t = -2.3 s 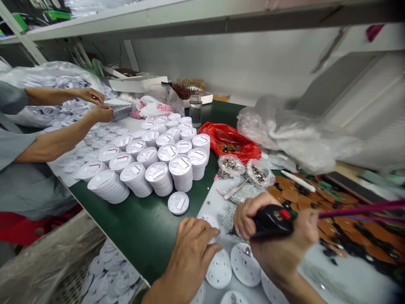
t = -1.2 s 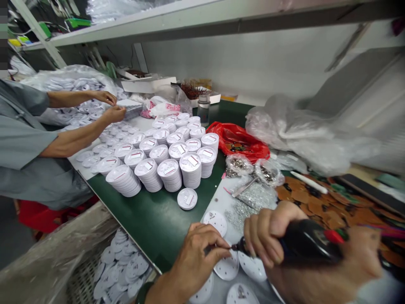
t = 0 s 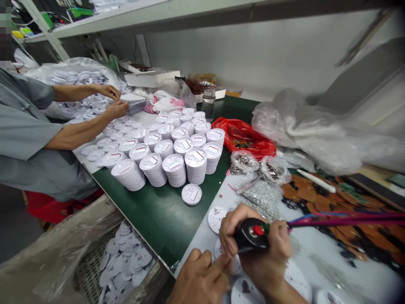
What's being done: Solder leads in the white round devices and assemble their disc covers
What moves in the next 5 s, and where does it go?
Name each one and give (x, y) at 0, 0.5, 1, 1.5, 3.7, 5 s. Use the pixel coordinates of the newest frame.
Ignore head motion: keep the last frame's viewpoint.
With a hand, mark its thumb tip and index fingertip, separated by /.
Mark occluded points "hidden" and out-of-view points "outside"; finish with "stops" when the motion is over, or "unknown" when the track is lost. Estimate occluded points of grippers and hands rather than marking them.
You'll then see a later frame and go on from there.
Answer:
black electric screwdriver with red button: (251, 236) (240, 241) (270, 234) (292, 251) (361, 248) outside
left hand: (235, 273)/(232, 263) (226, 273)/(233, 267) (228, 267)/(232, 262) (230, 257)/(232, 256) (237, 264)/(248, 264) (293, 281)/(304, 289)
right hand: (275, 216)/(230, 235) (255, 224)/(219, 245) (302, 214)/(247, 232) (339, 231)/(268, 246) outside/(330, 236) unknown

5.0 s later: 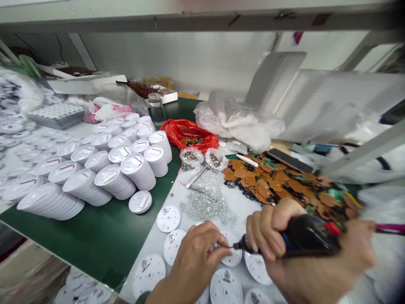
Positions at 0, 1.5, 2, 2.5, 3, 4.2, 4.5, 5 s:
black electric screwdriver with red button: (299, 237) outside outside outside outside (383, 236) outside hidden
left hand: (224, 248)/(227, 251) outside outside outside (264, 232)/(274, 236) (285, 237)/(296, 241) (306, 250)/(309, 254) (359, 303)/(335, 290)

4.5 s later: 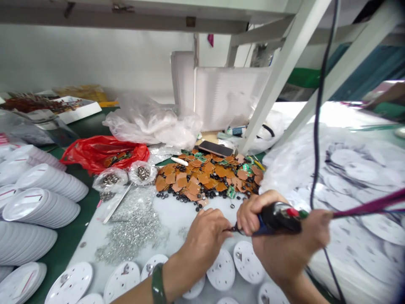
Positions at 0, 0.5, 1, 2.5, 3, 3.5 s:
black electric screwdriver with red button: (273, 220) (376, 278) outside outside (317, 274) (260, 225)
left hand: (229, 234)/(231, 237) (259, 269)/(243, 268) (251, 276)/(255, 281) outside unknown
right hand: (336, 203)/(261, 217) outside/(365, 277) outside/(365, 300) outside outside/(287, 263) (301, 216)/(245, 217)

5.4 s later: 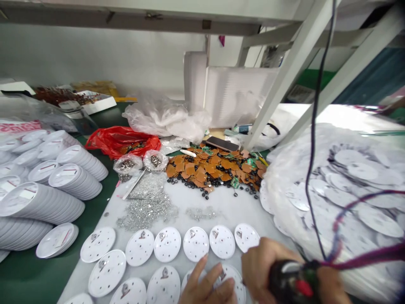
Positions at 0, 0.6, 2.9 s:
black electric screwdriver with red button: (292, 282) (259, 208) (288, 291)
left hand: (234, 290)/(233, 295) (222, 273)/(222, 269) (223, 292)/(222, 290)
right hand: (326, 267)/(263, 294) (303, 195)/(248, 202) (313, 291)/(272, 294)

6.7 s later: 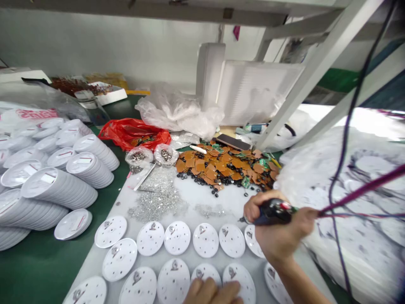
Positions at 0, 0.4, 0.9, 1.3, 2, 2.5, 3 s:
black electric screwdriver with red button: (271, 213) (303, 261) (279, 281) (255, 287) (245, 218) (223, 206) (252, 234)
right hand: (321, 206)/(259, 206) (372, 246)/(290, 252) (322, 267)/(255, 288) (297, 275)/(232, 286) (293, 206)/(233, 213) (256, 193)/(216, 203) (314, 217)/(236, 229)

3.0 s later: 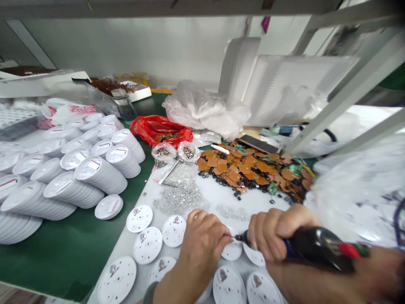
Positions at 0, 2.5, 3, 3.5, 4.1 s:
black electric screwdriver with red button: (307, 247) outside (278, 266) (233, 201) (247, 228)
right hand: (404, 242)/(284, 238) (269, 298)/outside (329, 261)/(241, 264) (263, 183)/(222, 195) (313, 201)/(235, 221)

